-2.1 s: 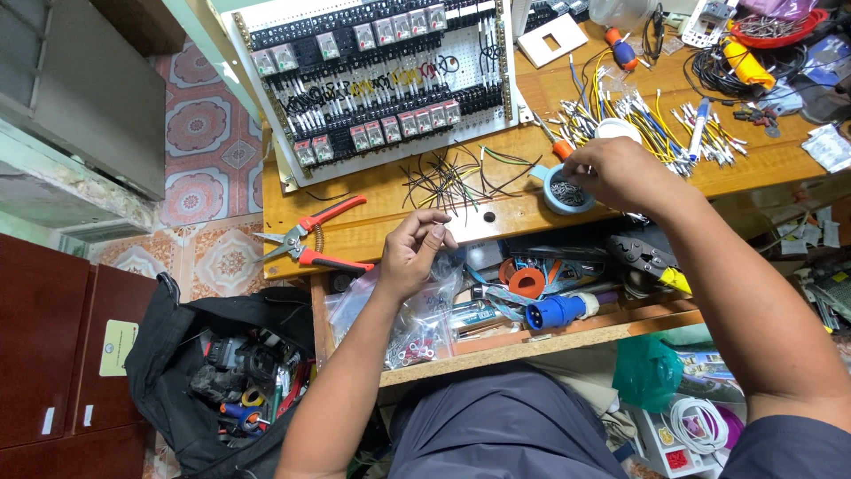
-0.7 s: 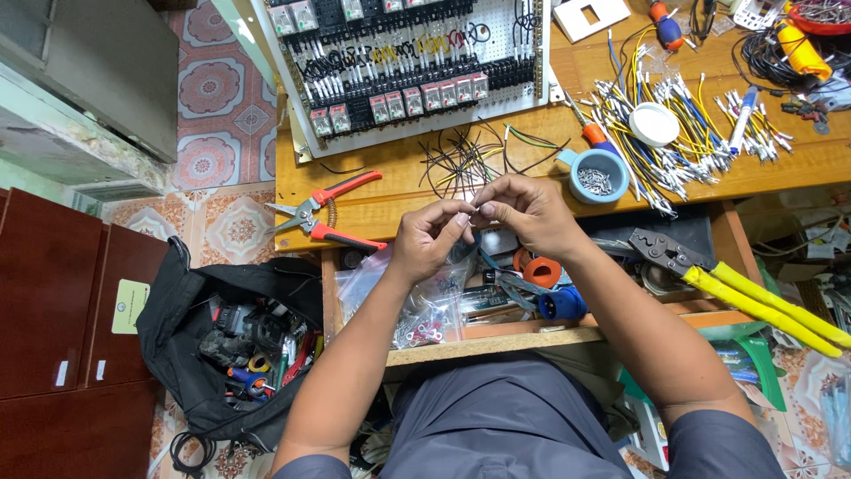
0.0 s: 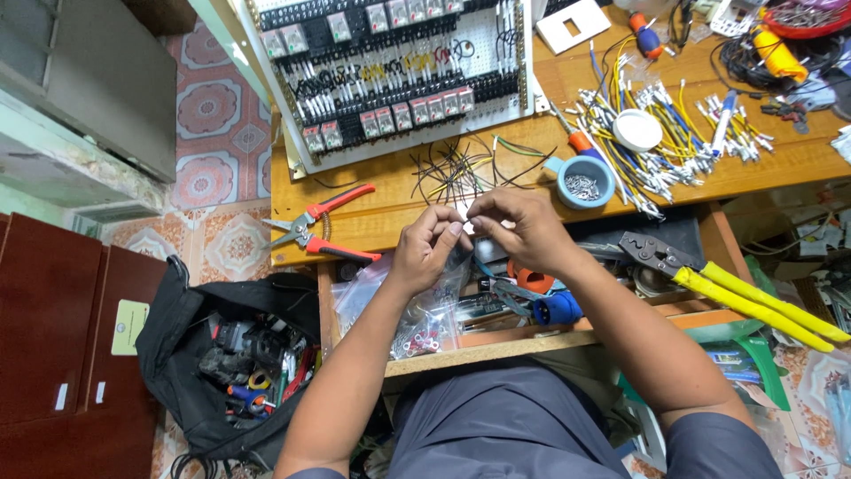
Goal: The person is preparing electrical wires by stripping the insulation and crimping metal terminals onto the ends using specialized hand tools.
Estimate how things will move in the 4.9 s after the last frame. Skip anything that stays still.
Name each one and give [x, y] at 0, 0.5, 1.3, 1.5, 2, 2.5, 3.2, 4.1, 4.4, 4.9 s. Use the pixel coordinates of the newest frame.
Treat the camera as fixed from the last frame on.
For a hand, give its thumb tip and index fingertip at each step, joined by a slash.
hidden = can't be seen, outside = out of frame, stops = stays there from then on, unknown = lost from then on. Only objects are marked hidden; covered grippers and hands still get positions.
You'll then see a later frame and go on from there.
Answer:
yellow-handled crimping tool: [705, 282] [705, 282] [705, 282] [705, 282] [709, 283] [759, 288] [670, 255] [563, 254] stops
short black wire with white sleeves: [464, 224] [462, 218] [453, 219] [451, 219] [454, 220] [458, 223] [462, 233] [464, 267] stops
left hand: [458, 222]/[465, 221] [460, 225]/[461, 215] [459, 227]/[461, 211] [455, 226]/[455, 211] [458, 228]/[458, 211] [459, 230]/[461, 212] [462, 234]/[460, 215] [461, 267]/[470, 255] stops
right hand: [473, 217]/[468, 215] [472, 220]/[468, 200] [566, 248]/[568, 226] [689, 288]/[706, 243] [756, 328]/[754, 267] [793, 329]/[799, 296] [653, 275]/[645, 242] [616, 280]/[565, 220] [608, 268]/[567, 217] [615, 263]/[567, 213]

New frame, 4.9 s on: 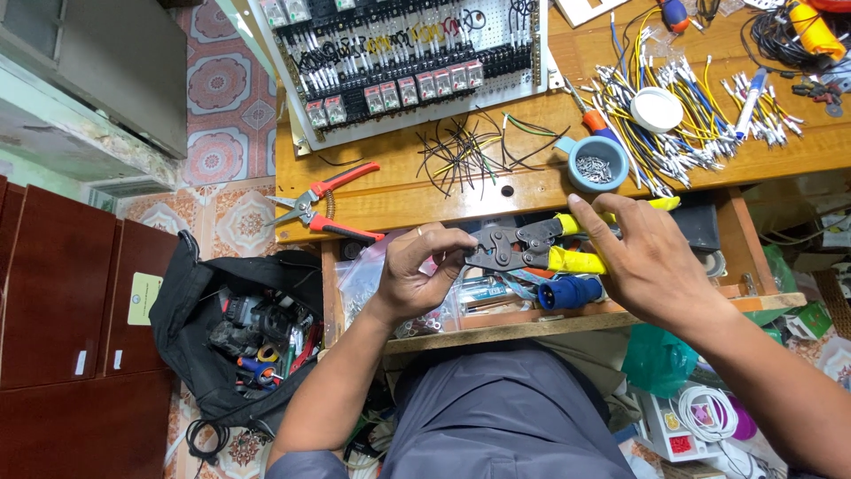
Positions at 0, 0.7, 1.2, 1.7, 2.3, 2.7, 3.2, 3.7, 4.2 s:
yellow-handled crimping tool: [566, 243] [569, 245] [565, 244] [578, 266] [604, 304] [708, 280] [716, 258] [706, 253] [706, 253]
short black wire with white sleeves: [465, 254] [468, 257] [458, 257] [470, 325] [506, 292] [486, 268] [455, 188] [442, 180] [452, 185]
left hand: [466, 253]/[473, 245] [467, 255]/[479, 242] [460, 251]/[473, 231] [490, 278]/[498, 250] [503, 295]/[523, 274] [482, 268]/[489, 264] [461, 191]/[462, 189] [444, 179]/[444, 176] [451, 183]/[454, 178]
right hand: [624, 250]/[576, 197] [592, 252]/[581, 229] [594, 261]/[585, 229] [600, 275]/[603, 265] [647, 331]/[601, 276] [724, 324]/[723, 275] [726, 294]/[751, 256] [648, 224]/[677, 204] [454, 187]/[453, 176]

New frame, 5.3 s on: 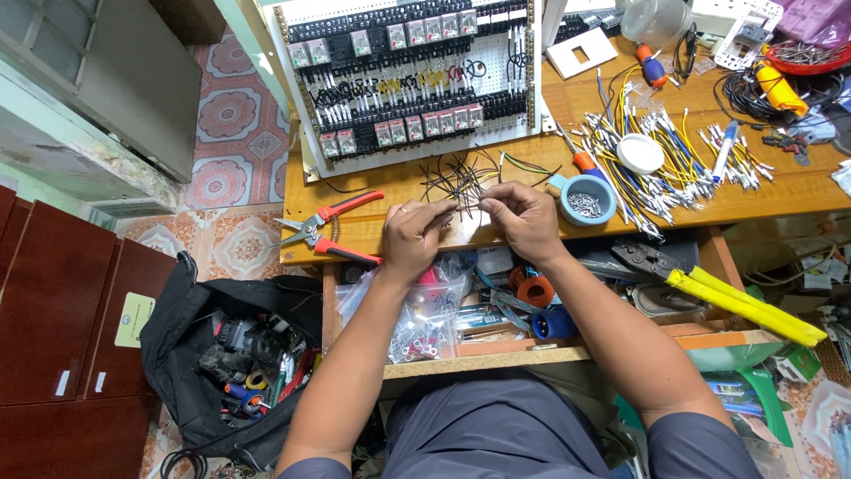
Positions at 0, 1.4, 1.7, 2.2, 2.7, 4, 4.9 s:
left hand: [451, 216]/[455, 207] [459, 216]/[459, 214] [459, 217]/[458, 213] [460, 218]/[460, 212] [461, 218]/[461, 213] [471, 230]/[468, 222] [472, 226]/[470, 222]
right hand: [481, 197]/[480, 191] [468, 208]/[465, 208] [471, 208]/[468, 208] [474, 209]/[471, 208] [475, 207]/[473, 208] [477, 206]/[474, 201] [475, 208]/[476, 217]

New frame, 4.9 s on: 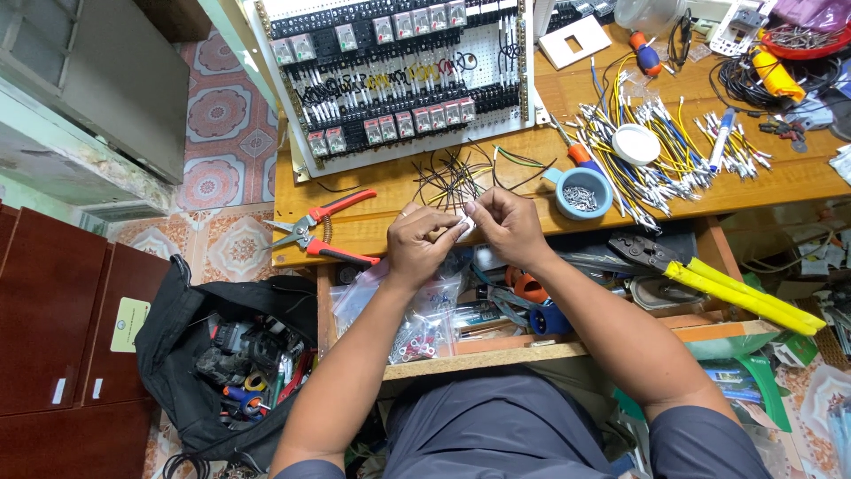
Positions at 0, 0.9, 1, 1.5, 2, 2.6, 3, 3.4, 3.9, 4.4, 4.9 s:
orange and blue screwdriver: [577, 154] [577, 154] [577, 154] [577, 154] [577, 154] [577, 154] [574, 143] [577, 137] [588, 115] [636, 36] [482, 174]
short black wire with white sleeves: [465, 218] [468, 211] [472, 210] [467, 212] [476, 231] [432, 221] [380, 179] [369, 140] [388, 169] [404, 192] [406, 185]
left hand: [465, 224]/[463, 220] [462, 221]/[460, 218] [461, 222]/[460, 219] [456, 223]/[455, 216] [470, 233]/[473, 223] [429, 213]/[423, 203] [369, 153]/[361, 143] [352, 107]/[346, 103] [370, 139]/[367, 138] [386, 168]/[386, 170] [378, 174]/[378, 176]
right hand: [468, 205]/[468, 214] [483, 189]/[482, 201] [487, 185]/[485, 199] [485, 203]/[486, 205] [484, 218]/[485, 214] [585, 160]/[597, 150] [563, 150]/[603, 149] [563, 148]/[599, 150] [586, 118]/[596, 117] [629, 44]/[638, 33] [455, 186]/[459, 172]

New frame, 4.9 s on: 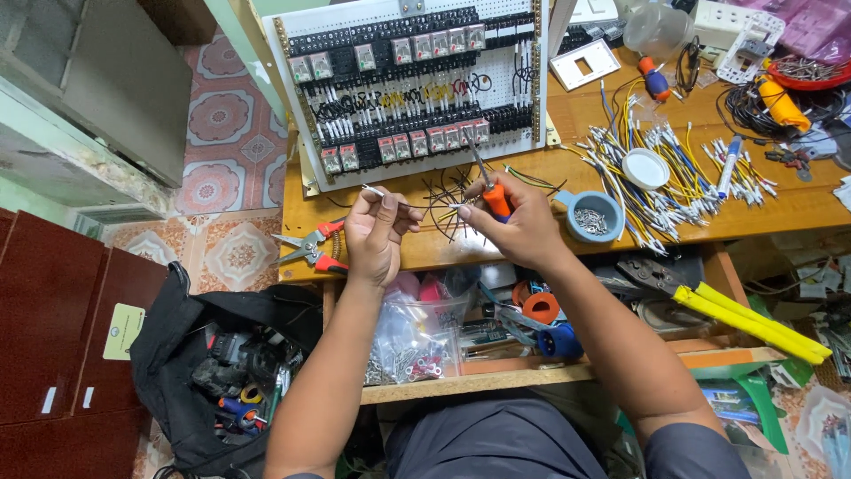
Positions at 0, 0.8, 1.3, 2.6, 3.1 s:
orange and blue screwdriver: [495, 198] [506, 204] [470, 236] [492, 215] [486, 220]
short black wire with white sleeves: [418, 206] [462, 223] [447, 227] [458, 220] [455, 222]
left hand: [389, 195]/[389, 196] [445, 226]/[438, 207] [450, 222]/[437, 202] [453, 222]/[447, 211] [449, 223]/[450, 215]
right hand: [468, 210]/[472, 196] [489, 200]/[489, 198] [462, 238]/[458, 229] [470, 214]/[471, 202] [468, 220]/[465, 213]

